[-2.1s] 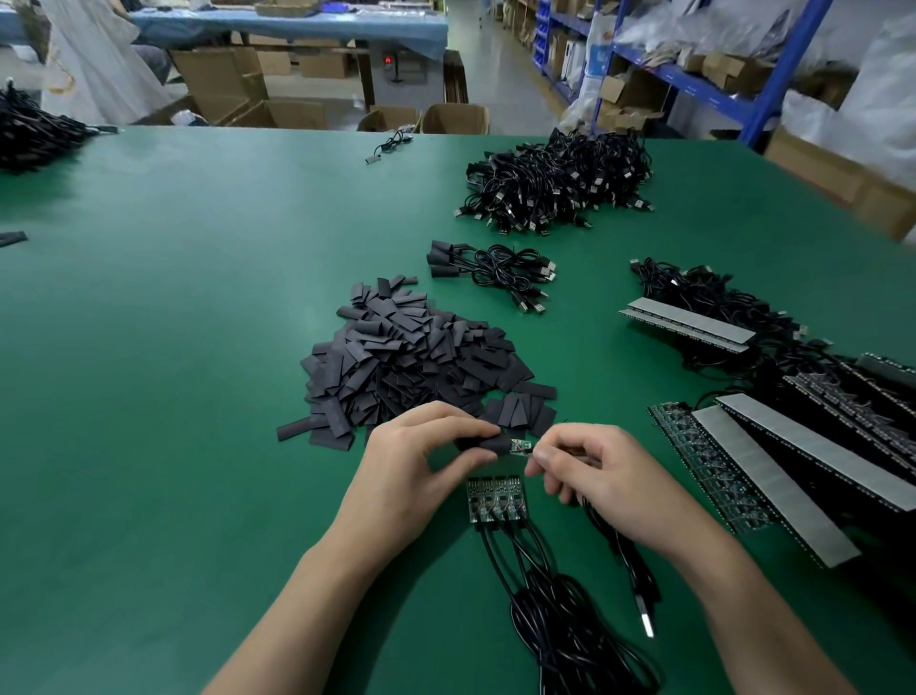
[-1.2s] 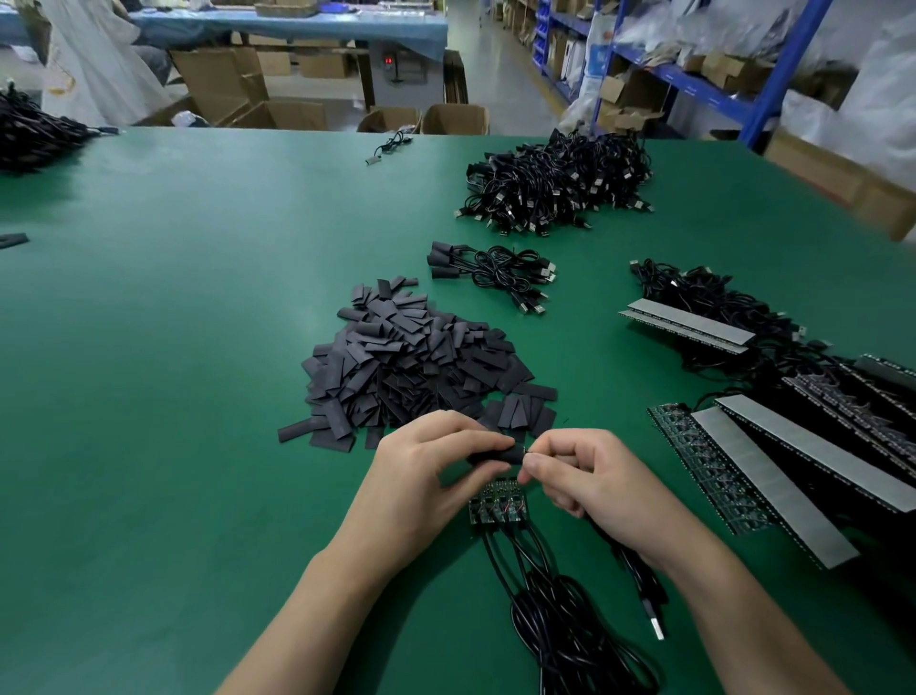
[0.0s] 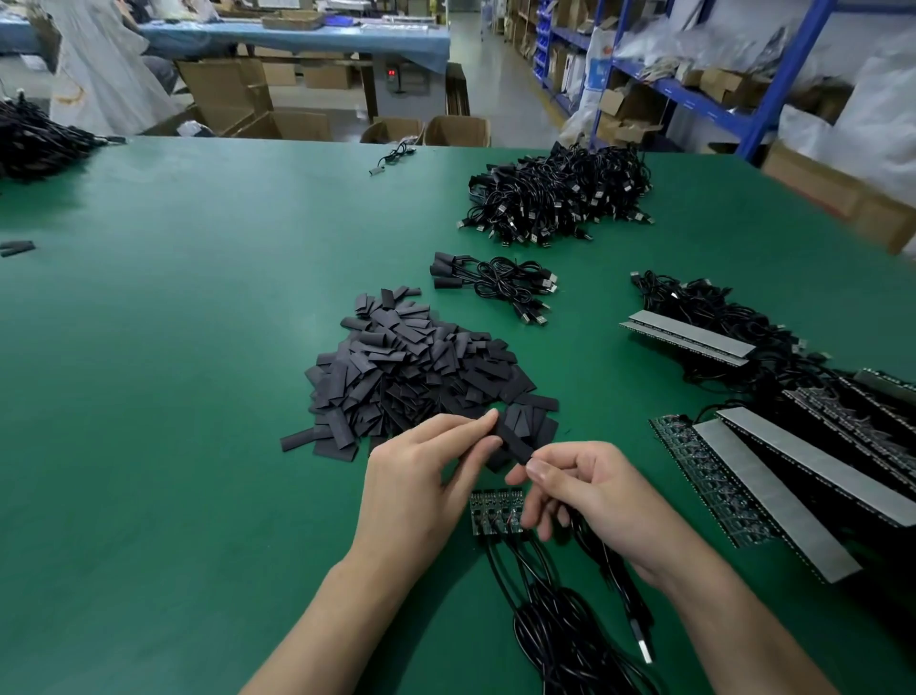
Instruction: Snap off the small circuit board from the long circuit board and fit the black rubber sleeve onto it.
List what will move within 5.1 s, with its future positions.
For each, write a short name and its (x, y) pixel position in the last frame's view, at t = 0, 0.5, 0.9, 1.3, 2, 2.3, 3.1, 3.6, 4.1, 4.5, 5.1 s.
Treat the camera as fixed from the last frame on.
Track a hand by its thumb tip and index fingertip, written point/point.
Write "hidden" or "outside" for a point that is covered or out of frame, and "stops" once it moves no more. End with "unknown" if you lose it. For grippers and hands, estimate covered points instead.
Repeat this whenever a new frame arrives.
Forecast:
green circuit board strip with black cables: (498, 513) (498, 513) (500, 512) (501, 508) (509, 493) (517, 484) (509, 492) (504, 481) (513, 503) stops
small circuit board with black USB cable: (595, 545) (574, 533) (570, 326) (497, 268) hidden hidden hidden hidden hidden hidden hidden
small circuit board with black USB cable: hidden hidden hidden hidden hidden hidden hidden (530, 554) (633, 534) (615, 570) (604, 561)
black rubber sleeve: (512, 441) (477, 419) (476, 309) (445, 255) hidden hidden hidden hidden hidden hidden hidden
black rubber sleeve: hidden hidden hidden hidden hidden hidden hidden hidden (491, 460) (505, 458) (483, 441)
left hand: (492, 434)/(495, 408) (453, 413)/(462, 400) (503, 533)/(476, 472) (487, 536)/(473, 482) (494, 475)/(489, 473) (504, 467)/(499, 471) (494, 462)/(502, 478) (479, 434)/(493, 441) (492, 461)/(496, 443) (500, 463)/(497, 453) (489, 453)/(487, 429)
right hand: (525, 460)/(504, 479) (524, 489)/(532, 492) (540, 325)/(544, 330) (491, 256)/(499, 248) (489, 491)/(486, 482) (496, 479)/(494, 479) (491, 481)/(490, 486) (490, 472)/(482, 485) (575, 414)/(563, 447) (512, 464)/(510, 461) (541, 421)/(521, 474)

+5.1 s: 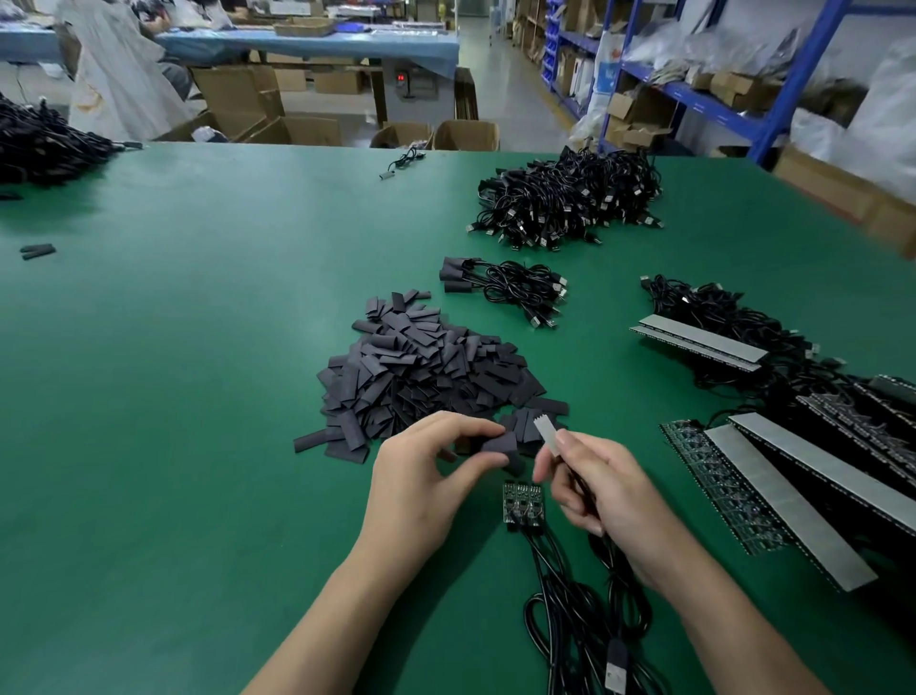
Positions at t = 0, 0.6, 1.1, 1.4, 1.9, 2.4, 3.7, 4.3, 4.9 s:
small circuit board with black USB cable: (615, 566) (621, 571) (626, 578) (627, 579) (614, 567) (628, 588) (643, 599) (640, 569) (635, 567)
black rubber sleeve: (494, 444) (496, 452) (498, 472) (509, 479) (502, 472) (512, 467) (515, 463) (501, 463) (511, 474)
left hand: (500, 456)/(498, 432) (499, 463)/(503, 444) (502, 481)/(504, 461) (517, 488)/(517, 468) (510, 482)/(512, 463) (503, 462)/(503, 451) (510, 461)/(509, 453) (510, 469)/(511, 450) (519, 477)/(518, 452)
right hand: (552, 424)/(532, 478) (537, 464)/(557, 515) (532, 476)/(558, 526) (530, 476)/(542, 529) (528, 483)/(540, 502) (523, 476)/(529, 476) (526, 473)/(539, 474) (535, 467)/(521, 488) (538, 478)/(534, 506)

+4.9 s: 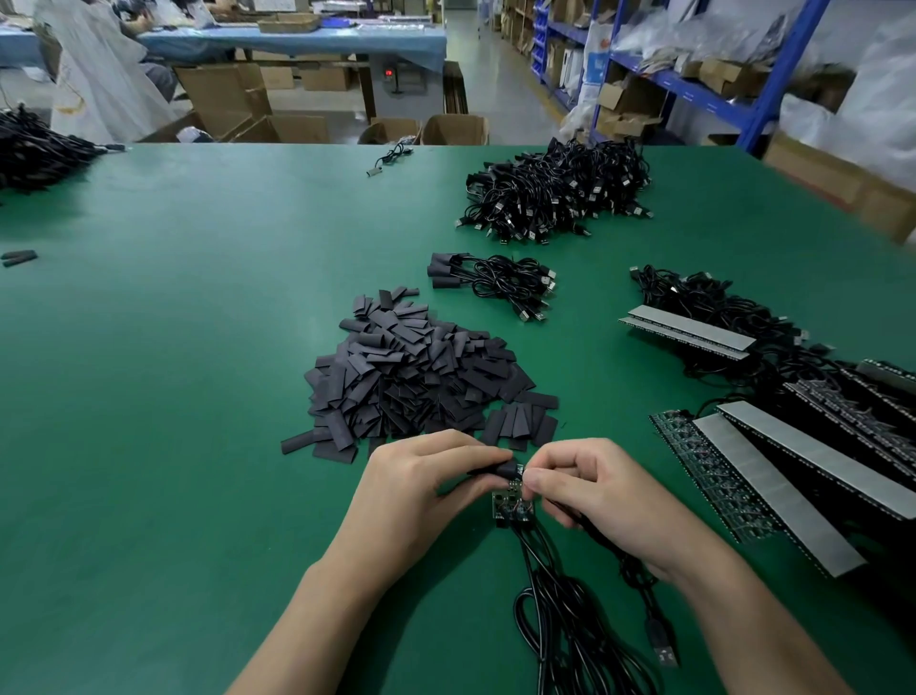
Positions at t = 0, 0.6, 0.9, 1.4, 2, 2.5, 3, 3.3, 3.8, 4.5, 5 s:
green circuit board strip with black cables: (512, 504) (512, 504) (512, 504) (512, 504) (512, 504) (511, 495) (513, 484) (506, 469) (501, 473) (487, 480) (488, 499)
small circuit board with black USB cable: (624, 559) (607, 545) (602, 542) (591, 542) (555, 518) (562, 325) (497, 269) (497, 269) (497, 269) hidden hidden
small circuit board with black USB cable: hidden hidden hidden hidden hidden hidden hidden hidden hidden (553, 576) (656, 555)
black rubber sleeve: (499, 470) (505, 446) (509, 448) (514, 446) (466, 411) (473, 316) (450, 247) stops
left hand: (506, 473)/(506, 447) (490, 450)/(483, 427) (492, 451)/(488, 430) (501, 451)/(503, 419) (447, 415)/(440, 401) (527, 498)/(503, 454) (507, 485)/(500, 470) (498, 463)/(493, 443) (490, 457)/(497, 463) (490, 459)/(487, 461) (503, 434)/(510, 414)
right hand: (525, 474)/(522, 501) (520, 463)/(512, 489) (516, 466)/(510, 488) (509, 472)/(514, 496) (513, 514)/(516, 488) (547, 328)/(553, 337) (504, 327)/(505, 333) (520, 425)/(494, 455) (499, 465)/(498, 472) (505, 460)/(490, 468) (683, 426)/(641, 445)

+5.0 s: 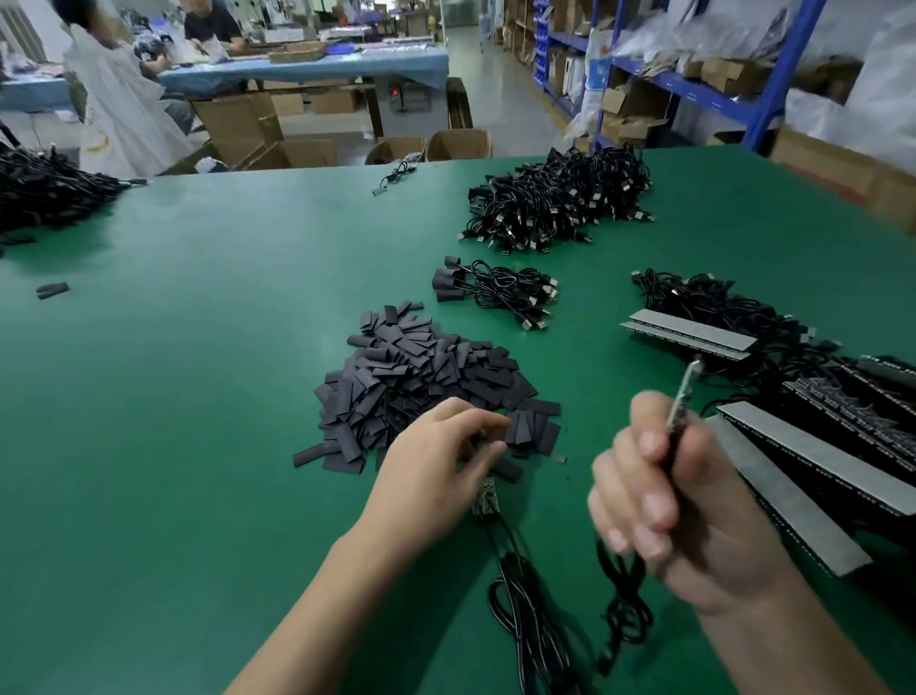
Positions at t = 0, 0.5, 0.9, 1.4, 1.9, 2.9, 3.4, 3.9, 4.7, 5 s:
small circuit board with black USB cable: (630, 552) (672, 540) (612, 546) (605, 555) (644, 573) (589, 500) (586, 498) (592, 528) (596, 536) (597, 543)
black rubber sleeve: hidden (526, 426) (524, 433) (507, 459) (481, 447) (492, 476) (501, 481) (503, 477) (506, 480) (512, 482)
left hand: (503, 441)/(510, 422) (535, 445)/(542, 399) (522, 442)/(527, 423) (512, 473)/(511, 433) (487, 459)/(488, 434) (498, 484)/(503, 458) (509, 487)/(511, 461) (509, 482)/(510, 455) (514, 484)/(514, 461) (519, 482)/(517, 462)
right hand: (654, 428)/(614, 447) (558, 414)/(568, 446) (533, 422)/(518, 441) (522, 456)/(528, 469) (559, 427)/(543, 467) (538, 500)/(569, 514) (533, 492)/(543, 507) (542, 475)/(549, 504) (538, 477)/(543, 510) (540, 476)/(545, 515)

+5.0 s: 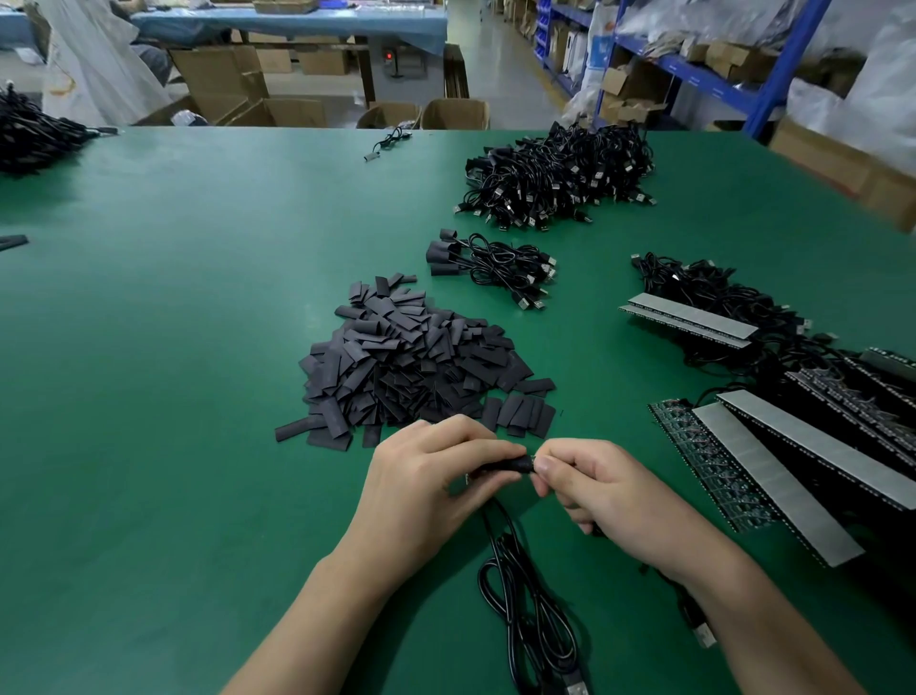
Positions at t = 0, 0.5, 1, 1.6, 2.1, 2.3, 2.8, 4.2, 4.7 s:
green circuit board strip with black cables: (479, 486) (479, 486) (479, 486) (479, 486) (479, 486) (479, 486) (479, 486) (493, 452) (489, 461)
small circuit board with black USB cable: (595, 529) (595, 532) (596, 524) (594, 526) (592, 525) (597, 528) (570, 486) hidden hidden
black rubber sleeve: (508, 464) (506, 468) (507, 435) (519, 437) (520, 437) (517, 439) (471, 406) hidden hidden
left hand: (516, 464)/(515, 443) (517, 467)/(517, 449) (497, 443)/(484, 408) (495, 440)/(493, 417) (498, 436)/(501, 416) (493, 431)/(496, 420) (452, 406)/(452, 397) (494, 454)/(491, 448) (490, 458)/(494, 453)
right hand: (540, 460)/(542, 499) (537, 462)/(539, 500) (535, 445)/(522, 481) (532, 455)/(544, 462) (537, 454)/(547, 458) (533, 458)/(531, 454) (536, 489)/(550, 490) (496, 461)/(498, 459) (495, 456)/(493, 452)

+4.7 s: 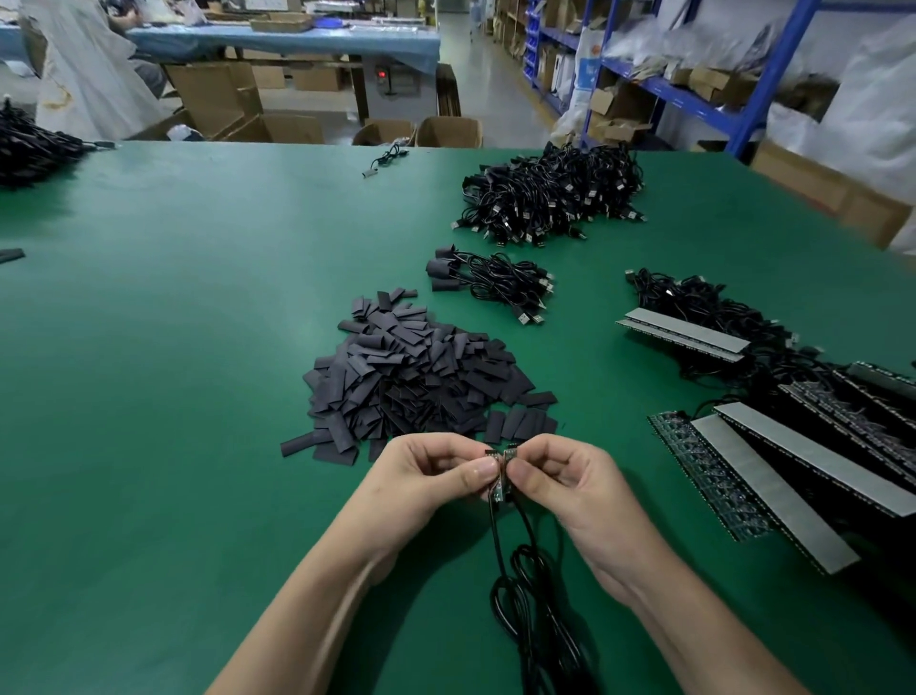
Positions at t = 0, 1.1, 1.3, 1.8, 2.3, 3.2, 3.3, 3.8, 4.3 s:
green circuit board strip with black cables: (498, 474) (513, 500) stops
small circuit board with black USB cable: (532, 559) (638, 527) (630, 526) (628, 528) (602, 545) (633, 577) (635, 580) (644, 586) (642, 584)
black rubber sleeve: hidden hidden (516, 424) (539, 429) (517, 473) (485, 463) (484, 465) (489, 480) (499, 482)
left hand: (500, 470)/(503, 466) (540, 421)/(526, 401) (541, 424)/(523, 407) (525, 425)/(518, 431) (538, 490)/(531, 456) (496, 475)/(493, 454) (495, 479)/(493, 456) (496, 493)/(497, 468) (508, 490)/(506, 465)
right hand: (504, 468)/(501, 465) (594, 420)/(591, 452) (578, 431)/(585, 463) (562, 423)/(567, 428) (534, 449)/(533, 469) (533, 475)/(556, 508) (531, 480)/(555, 510) (526, 485)/(561, 517) (527, 488)/(533, 511)

